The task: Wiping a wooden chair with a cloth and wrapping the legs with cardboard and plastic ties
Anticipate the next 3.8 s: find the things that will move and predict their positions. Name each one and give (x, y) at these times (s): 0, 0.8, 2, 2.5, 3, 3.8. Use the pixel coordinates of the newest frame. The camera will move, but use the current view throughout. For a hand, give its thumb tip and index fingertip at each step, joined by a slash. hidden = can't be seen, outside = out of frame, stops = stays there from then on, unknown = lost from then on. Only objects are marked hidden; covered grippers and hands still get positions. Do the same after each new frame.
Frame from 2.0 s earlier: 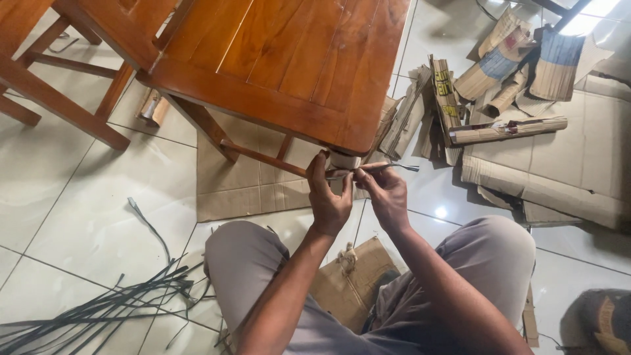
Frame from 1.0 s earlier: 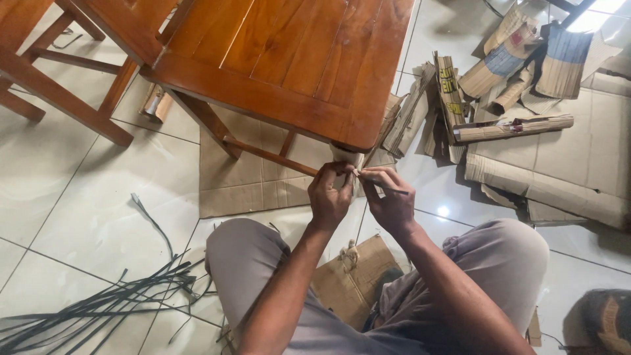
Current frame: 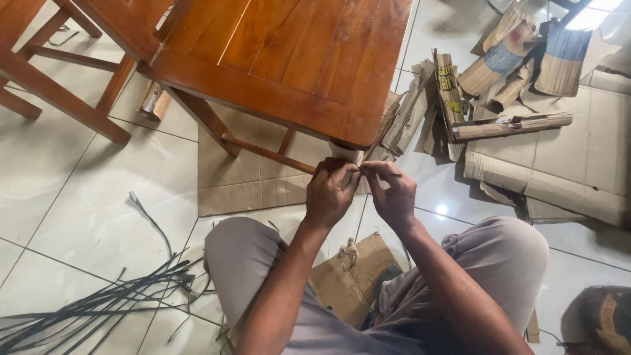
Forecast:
left hand: (357, 172)/(356, 168) (350, 173)/(352, 170) (340, 168)/(340, 172) (333, 162)/(334, 165) (341, 163)/(338, 165) (339, 164)/(333, 166)
right hand: (364, 169)/(362, 167) (353, 175)/(352, 168) (362, 170)/(361, 170) (366, 172)/(367, 170) (365, 178)/(362, 174) (367, 188)/(365, 189)

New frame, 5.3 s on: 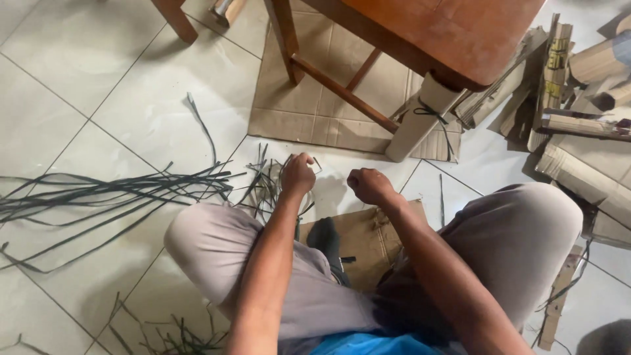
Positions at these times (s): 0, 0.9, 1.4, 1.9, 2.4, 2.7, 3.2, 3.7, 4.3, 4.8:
thin black plastic tie: (314, 162) (324, 151) (377, 149) (434, 143) (430, 141) (428, 138) (415, 102) (405, 98) (391, 115) (422, 139)
left hand: (308, 168)/(312, 164) (323, 154)/(323, 145) (364, 155)/(365, 154) (419, 149)/(419, 149) (420, 137)/(418, 138) (422, 137)/(419, 135) (408, 114)/(406, 111) (415, 99)/(407, 95) (382, 109)/(384, 116) (417, 136)/(414, 136)
right hand: (354, 183)/(352, 185) (331, 153)/(328, 154) (403, 144)/(403, 153) (451, 151)/(450, 135) (439, 140)/(439, 142) (437, 139)/(434, 142) (481, 119)/(475, 127) (437, 99)/(438, 97) (445, 129)/(444, 134) (428, 141)/(424, 137)

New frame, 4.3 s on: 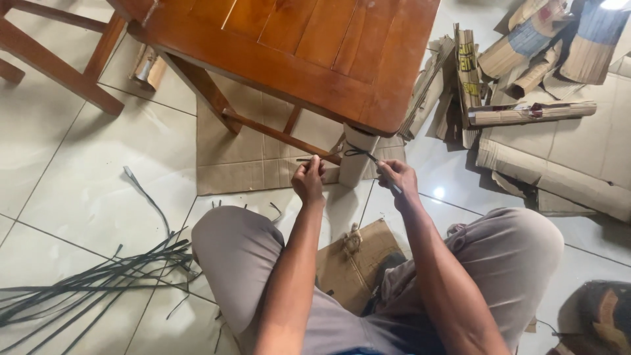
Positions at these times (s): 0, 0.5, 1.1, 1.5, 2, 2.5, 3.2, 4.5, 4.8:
thin black plastic tie: (325, 160) (359, 176) (359, 175) (358, 175) (350, 177) (350, 173) (353, 173) stops
left hand: (315, 156)/(319, 161) (354, 175)/(352, 174) (360, 174)/(358, 178) (359, 177)/(357, 182) (356, 179)/(353, 182) (351, 181)/(352, 182) (359, 179)/(354, 185) (353, 173)/(354, 173) (355, 173)/(354, 174)
right hand: (377, 162)/(379, 165) (364, 179)/(360, 175) (360, 185)/(361, 188) (356, 186)/(357, 189) (350, 204)/(348, 199) (353, 177)/(352, 176) (358, 177)/(358, 178) stops

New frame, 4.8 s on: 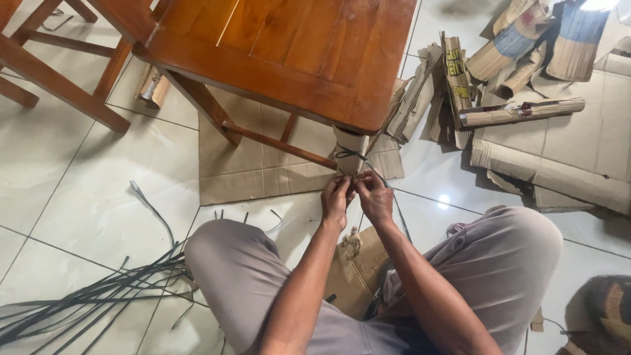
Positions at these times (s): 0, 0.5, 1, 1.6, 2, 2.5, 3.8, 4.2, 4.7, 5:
right hand: (355, 182)/(356, 178) (354, 183)/(351, 180) (358, 182)/(357, 177) (363, 176)/(364, 178) (364, 170)/(368, 173) (366, 172)/(365, 173) (362, 176)/(365, 174) (357, 177)/(356, 175) stops

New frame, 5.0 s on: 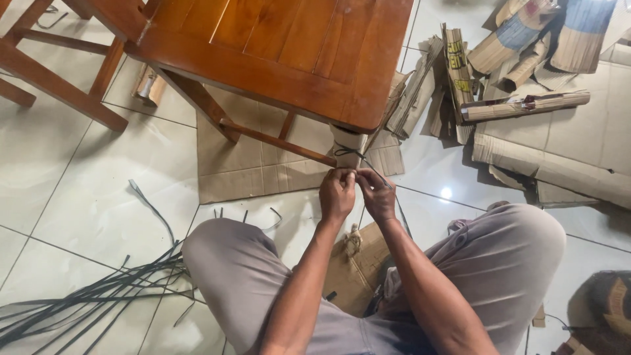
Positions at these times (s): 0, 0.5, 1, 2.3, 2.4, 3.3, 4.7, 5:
left hand: (353, 175)/(354, 176) (354, 174)/(353, 177) (355, 175)/(351, 175) (351, 171)/(349, 174) (353, 171)/(351, 175) (352, 171)/(350, 175) (357, 197)/(364, 182) (358, 192)/(362, 178)

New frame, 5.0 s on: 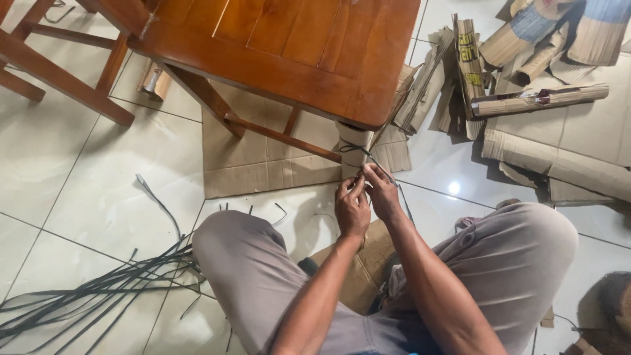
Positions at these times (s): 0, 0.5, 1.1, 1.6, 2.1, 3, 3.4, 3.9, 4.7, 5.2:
left hand: (362, 190)/(367, 175) (358, 174)/(359, 172) (360, 172)/(357, 172) (356, 169)/(352, 170) (366, 174)/(367, 176) (363, 171)/(365, 174) (367, 173)/(365, 177) (329, 196)/(328, 192) (256, 264)/(256, 260) (243, 273)/(244, 267)
right hand: (364, 167)/(362, 167) (363, 166)/(359, 169) (363, 170)/(361, 169) (372, 168)/(376, 167) (366, 177)/(368, 175) (363, 183)/(361, 182) (355, 201)/(355, 202) (344, 229)/(342, 225) (277, 268)/(276, 263) (269, 275)/(269, 271)

